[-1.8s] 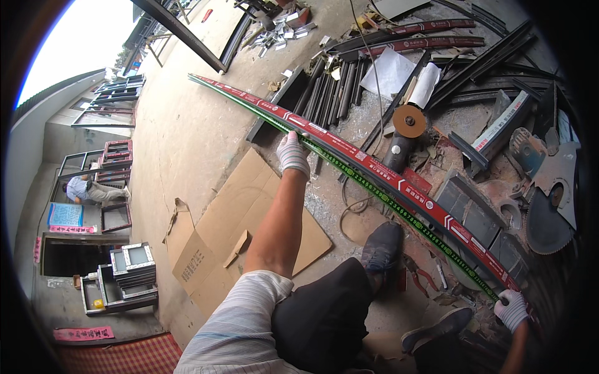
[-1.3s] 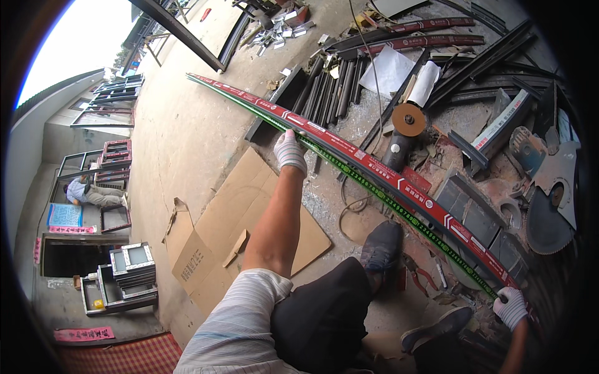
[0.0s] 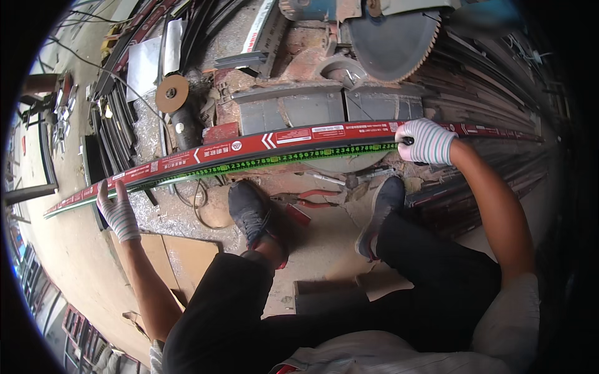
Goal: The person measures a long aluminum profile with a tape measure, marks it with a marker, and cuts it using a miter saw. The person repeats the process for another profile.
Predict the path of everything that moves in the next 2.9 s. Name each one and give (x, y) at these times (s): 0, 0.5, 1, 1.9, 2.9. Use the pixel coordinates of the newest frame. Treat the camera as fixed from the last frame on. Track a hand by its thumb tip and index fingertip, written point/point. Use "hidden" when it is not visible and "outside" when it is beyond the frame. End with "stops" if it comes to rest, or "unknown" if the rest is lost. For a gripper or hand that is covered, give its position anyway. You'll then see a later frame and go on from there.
long aluminum profile with red film: (271, 142) (297, 136) (298, 138) (224, 147) (249, 146)
green tape measure with black case: (271, 160) (286, 151) (287, 150) (249, 150) (248, 156)
left hand: (120, 184)/(106, 181) (197, 177)/(194, 136) (198, 172)/(198, 144) (212, 168)/(203, 146) (202, 172)/(194, 144)
right hand: (402, 150)/(401, 145) (395, 145)/(395, 143) (395, 144)/(395, 140) (403, 133)/(404, 130) (393, 139)/(393, 136)

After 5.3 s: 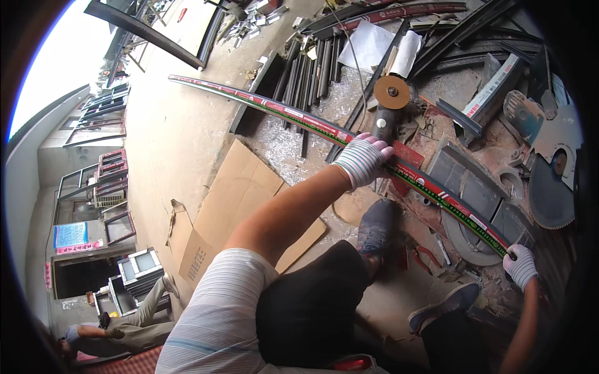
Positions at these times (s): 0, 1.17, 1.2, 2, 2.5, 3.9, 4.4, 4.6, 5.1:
long aluminum profile with red film: (404, 166) (387, 158) (384, 157) (470, 211) (472, 212) (488, 224) stops
green tape measure with black case: (416, 185) (390, 169) (386, 168) (447, 204) (447, 204) (472, 221) (455, 211) stops
left hand: (386, 177)/(393, 154) (364, 162)/(370, 141) (361, 162)/(367, 140) (369, 167)/(383, 144) (368, 166)/(380, 144) (448, 228)/(470, 208) (468, 256)/(489, 231) stops
right hand: (508, 257)/(510, 254) (496, 233)/(498, 231) (496, 232)/(497, 231) (501, 254)/(502, 251) (498, 252)/(502, 249) stops

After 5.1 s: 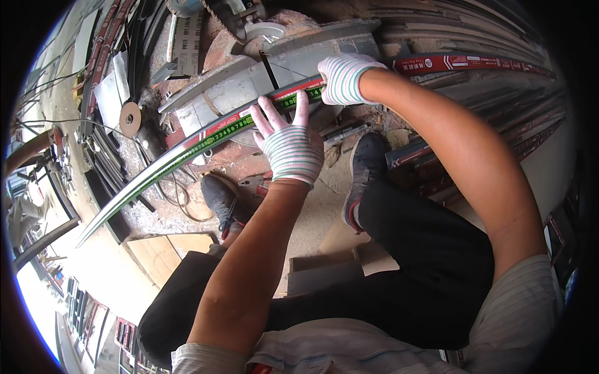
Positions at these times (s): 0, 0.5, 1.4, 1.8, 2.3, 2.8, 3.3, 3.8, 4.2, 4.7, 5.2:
white marker with black end: (346, 130) (346, 130) (346, 130) (346, 130) (356, 129) (366, 128) (342, 121) (334, 127) (338, 127) (340, 121) (357, 68)
right hand: (331, 93)/(334, 82) (324, 92)/(335, 72) (358, 137)/(364, 134) (344, 134)/(348, 145) (339, 122)/(341, 122) (354, 128)/(356, 136) (333, 126)/(330, 124) (316, 137)/(321, 133) (319, 133)/(322, 133) (325, 123)/(330, 128) (333, 70)/(329, 63)

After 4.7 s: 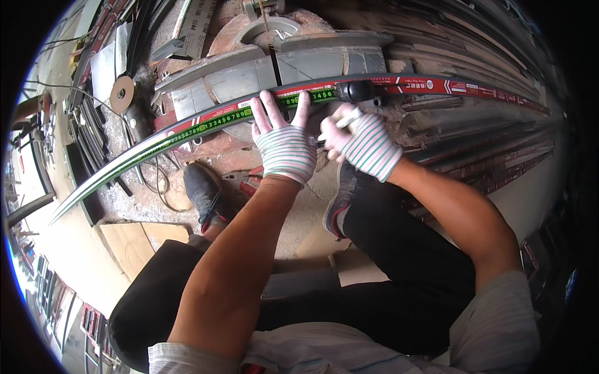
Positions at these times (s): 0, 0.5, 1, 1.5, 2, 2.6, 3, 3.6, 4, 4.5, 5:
white marker with black end: (339, 126) (367, 78) (339, 79) (329, 73) (326, 78) stops
right hand: (324, 126)/(327, 132) (343, 75)/(341, 67) (319, 81)/(318, 70) (312, 80)/(313, 72) (311, 88)/(312, 80) stops

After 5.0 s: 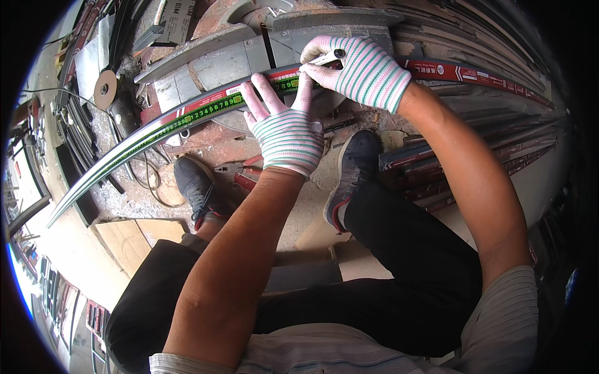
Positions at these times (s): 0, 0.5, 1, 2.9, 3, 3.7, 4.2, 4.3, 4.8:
long aluminum profile with red film: (285, 74) (283, 73) (285, 74) (287, 71) (286, 71) (294, 72) (288, 86) (247, 99) (247, 99)
green tape measure with black case: (215, 108) (215, 107) (215, 106) (213, 108) (213, 108) (203, 114) (266, 114) (257, 120) (225, 142)
white marker with black end: (325, 59) (339, 60) (361, 117) (352, 141) (352, 141) hidden hidden hidden hidden
left hand: (309, 121)/(305, 74) (310, 121)/(307, 74) (311, 122)/(306, 73) (307, 124)/(304, 71) (306, 124)/(304, 71) (300, 123)/(290, 76) (238, 136)/(219, 124) (231, 145)/(214, 131) (180, 178)/(176, 158)
right hand: (308, 72)/(307, 61) (323, 69)/(319, 57) (341, 127)/(338, 119) (368, 96)/(387, 75) (368, 89)/(390, 57) (334, 86)/(337, 70) (321, 114)/(319, 99) (319, 119)/(316, 102) (319, 130)/(309, 108)

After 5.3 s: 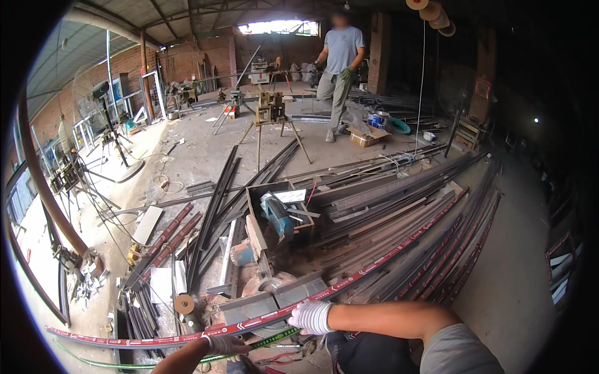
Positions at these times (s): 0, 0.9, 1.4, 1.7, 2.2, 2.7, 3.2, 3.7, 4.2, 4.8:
long aluminum profile with red film: (278, 315) (278, 315) (278, 315) (278, 315) (278, 315) (278, 315) (278, 315) (263, 315) (268, 316) (273, 314)
green tape measure with black case: (267, 341) (272, 338) (274, 336) (273, 337) (261, 342) (245, 357) (257, 370) outside outside (272, 373)
left hand: (250, 348)/(246, 351) (263, 342)/(260, 348) (262, 340)/(260, 345) (257, 344)/(254, 350) (236, 351)/(230, 356) (214, 372)/(202, 370) (205, 357)/(200, 354) (215, 348)/(207, 322) (218, 346)/(213, 328) (216, 347)/(213, 334)
right hand: (305, 332)/(301, 323) (290, 334)/(296, 324) (292, 339)/(296, 326) (293, 335)/(297, 324) (296, 334)/(302, 325) (302, 338)/(304, 328) (322, 343)/(320, 335) (325, 350)/(324, 342) stops

